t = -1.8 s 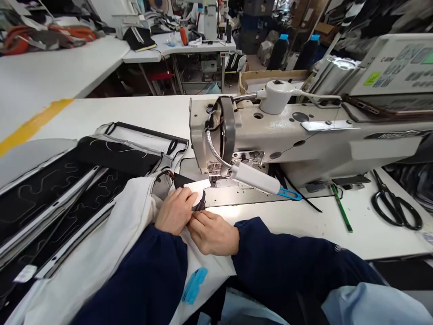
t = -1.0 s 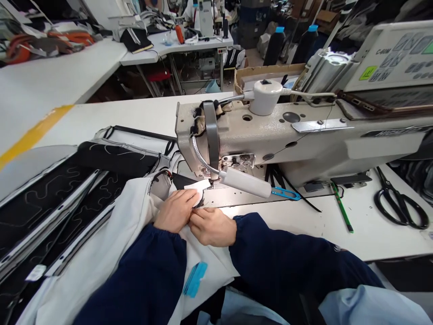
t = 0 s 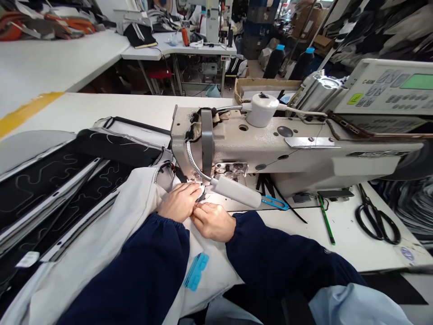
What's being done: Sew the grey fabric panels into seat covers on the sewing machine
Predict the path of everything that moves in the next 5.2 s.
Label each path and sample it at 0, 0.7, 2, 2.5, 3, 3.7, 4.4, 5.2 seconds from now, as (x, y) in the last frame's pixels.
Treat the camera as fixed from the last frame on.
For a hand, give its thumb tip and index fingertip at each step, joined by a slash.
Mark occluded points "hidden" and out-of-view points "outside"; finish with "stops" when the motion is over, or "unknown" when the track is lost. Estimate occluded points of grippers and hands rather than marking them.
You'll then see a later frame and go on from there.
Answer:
grey and black seat cover: (98, 212) (100, 210) (97, 218) (54, 259) (64, 234) (90, 223) (100, 218) (98, 210)
left hand: (193, 195)/(198, 197) (195, 195)/(199, 198) (196, 194)/(202, 194) (86, 228)/(90, 184) (126, 313)/(123, 272) (195, 207)/(195, 207) (190, 190)/(188, 196) (196, 202)/(195, 204)
right hand: (192, 217)/(193, 217) (197, 212)/(197, 216) (201, 204)/(196, 200) outside outside (190, 232)/(187, 218) (197, 225)/(194, 224) (198, 221)/(197, 223)

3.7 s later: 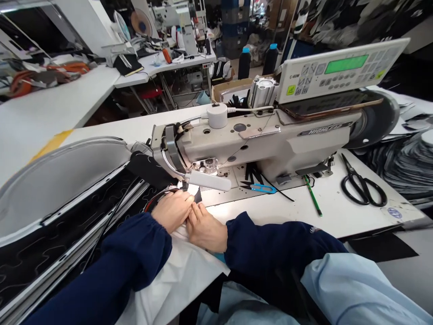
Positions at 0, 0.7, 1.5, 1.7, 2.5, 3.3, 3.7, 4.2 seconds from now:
grey and black seat cover: (108, 226) (115, 221) (113, 216) (114, 214) (110, 222) (86, 254) (84, 260) outside
left hand: (191, 203)/(192, 204) (185, 191)/(185, 196) (192, 199)/(192, 202) (191, 197)/(193, 199) (194, 198)/(193, 204) (114, 204)/(111, 198) (114, 211)/(117, 209) outside
right hand: (189, 225)/(187, 214) (194, 218)/(194, 219) (196, 216)/(196, 218) (196, 211)/(196, 212) (190, 220)/(188, 212) (189, 218)/(161, 215) (113, 162)/(130, 143) unknown

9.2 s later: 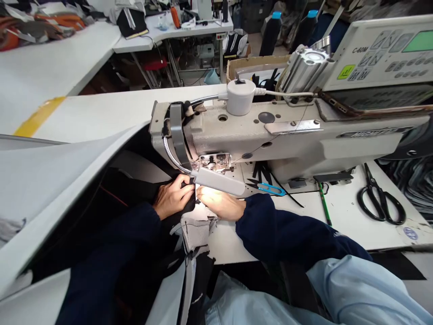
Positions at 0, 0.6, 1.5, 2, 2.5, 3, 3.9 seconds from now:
grey and black seat cover: (91, 203) (97, 193) (97, 186) (98, 179) (98, 182) (100, 183) (90, 184)
left hand: (191, 190)/(192, 188) (192, 187)/(191, 189) (190, 186)/(195, 184) (190, 185)/(196, 185) (190, 184)/(197, 182) (183, 192)/(196, 190) (185, 185)/(197, 181)

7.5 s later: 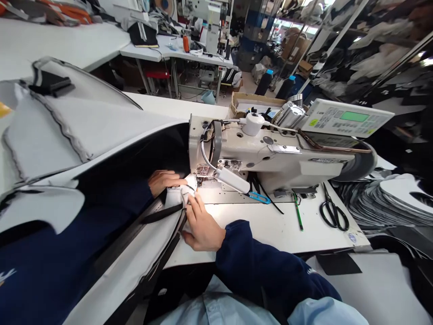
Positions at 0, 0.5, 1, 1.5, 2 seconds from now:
grey and black seat cover: (98, 172) (75, 183) (86, 171) (90, 170) (101, 170)
left hand: (178, 186)/(184, 187) (185, 189)/(178, 190) (179, 195)/(180, 196) (179, 197)/(175, 198) (181, 196)/(174, 193)
right hand: (182, 234)/(180, 206) (172, 251)/(168, 221) (187, 229)/(180, 213) (173, 249)/(168, 222) (174, 259)/(165, 224)

